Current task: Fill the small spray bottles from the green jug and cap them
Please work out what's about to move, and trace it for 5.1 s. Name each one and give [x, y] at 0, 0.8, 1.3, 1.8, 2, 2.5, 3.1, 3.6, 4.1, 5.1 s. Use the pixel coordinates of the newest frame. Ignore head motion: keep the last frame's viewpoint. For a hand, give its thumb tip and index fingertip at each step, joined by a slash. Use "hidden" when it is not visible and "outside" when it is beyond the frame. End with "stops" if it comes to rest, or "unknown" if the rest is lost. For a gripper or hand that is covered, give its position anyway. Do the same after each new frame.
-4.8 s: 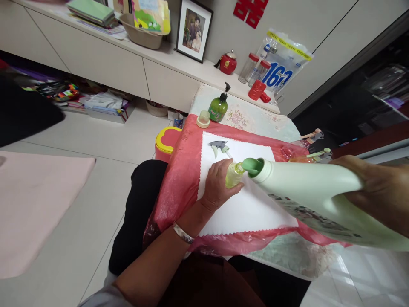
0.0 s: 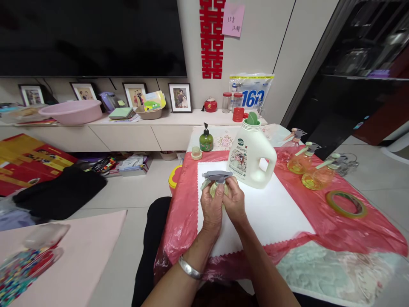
yellow-green clear spray bottle: [217, 189] [221, 201] stops
left hand: [223, 183]/[218, 177] [215, 182]/[214, 181] stops

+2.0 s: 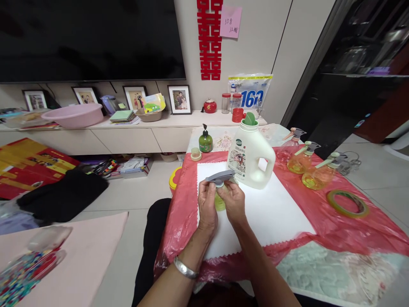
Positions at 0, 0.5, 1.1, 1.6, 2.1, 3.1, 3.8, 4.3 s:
left hand: [213, 183]/[213, 180] [215, 183]/[214, 181] [215, 183]/[214, 182] [216, 184]/[214, 182] [216, 185]/[214, 182] [214, 183]/[213, 181] [214, 185]/[213, 181] [223, 203]/[213, 184]

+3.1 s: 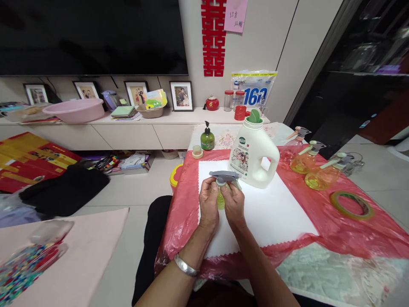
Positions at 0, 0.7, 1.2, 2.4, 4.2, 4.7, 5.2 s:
yellow-green clear spray bottle: [221, 199] [221, 199] [215, 196] [317, 211] [322, 199] stops
gray trigger spray head: [224, 176] [225, 176] [220, 176] [374, 201] hidden hidden hidden
dark green round bottle: [207, 141] [207, 141] [207, 141] [207, 141] [207, 141] [208, 139] [219, 187]
black pump head with tube: [207, 127] [207, 127] [207, 127] [207, 127] [207, 127] [206, 126] [217, 164]
left hand: [216, 182]/[215, 180] [216, 183]/[215, 179] [224, 202]/[215, 183] [240, 215]/[239, 204] [207, 141]/[201, 135] [210, 132]/[208, 131] [223, 173]/[218, 172]
right hand: [222, 184]/[218, 179] [221, 185]/[218, 178] [221, 185]/[218, 179] [406, 204]/[391, 225] unknown

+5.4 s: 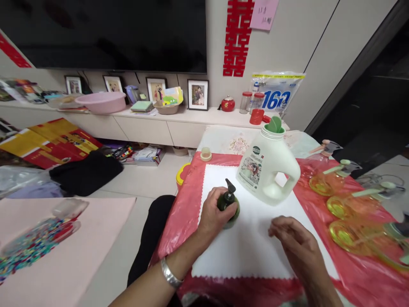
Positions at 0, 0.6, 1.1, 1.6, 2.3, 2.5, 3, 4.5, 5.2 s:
black pump head with tube: [229, 191] [232, 193] [232, 197] [234, 197] [235, 195] [234, 194] [232, 192] [248, 203] [250, 206]
left hand: [233, 206]/[230, 199] [237, 217]/[227, 194] [238, 218]/[228, 194] [238, 219]/[227, 194] [238, 220]/[227, 195] [238, 220]/[227, 195] [238, 220]/[226, 195] [237, 218]/[220, 192] [238, 218]/[223, 193]
right hand: [279, 231]/[275, 227] [224, 202]/[236, 182] [227, 207]/[236, 180] [226, 208]/[233, 180] [223, 207]/[237, 179] [226, 206]/[239, 179] [225, 206]/[238, 177] [249, 206]/[246, 194] [280, 180]/[287, 175]

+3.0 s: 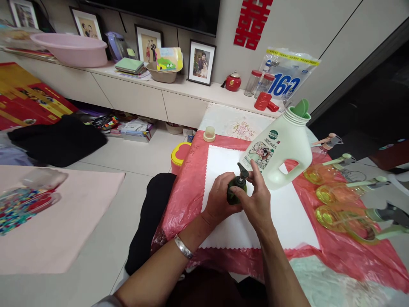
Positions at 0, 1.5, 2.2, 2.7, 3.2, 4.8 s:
pale green detergent jug: [279, 148] [279, 148] [277, 150] [295, 150] [328, 188] [290, 156]
dark green round bottle: [236, 192] [232, 189] [234, 189] [234, 189] [233, 171] [228, 156]
black pump head with tube: [242, 174] [251, 186] [252, 189] stops
left hand: [244, 201]/[236, 176] [243, 198]/[229, 174] [244, 199]/[232, 174] [244, 198]/[232, 174] [241, 181]/[230, 157] [234, 164]/[226, 144]
right hand: [235, 187]/[251, 160] [254, 188]/[251, 177] [288, 167]/[294, 163] [308, 168]/[318, 163] [351, 205]/[363, 187] [303, 148]/[296, 143]

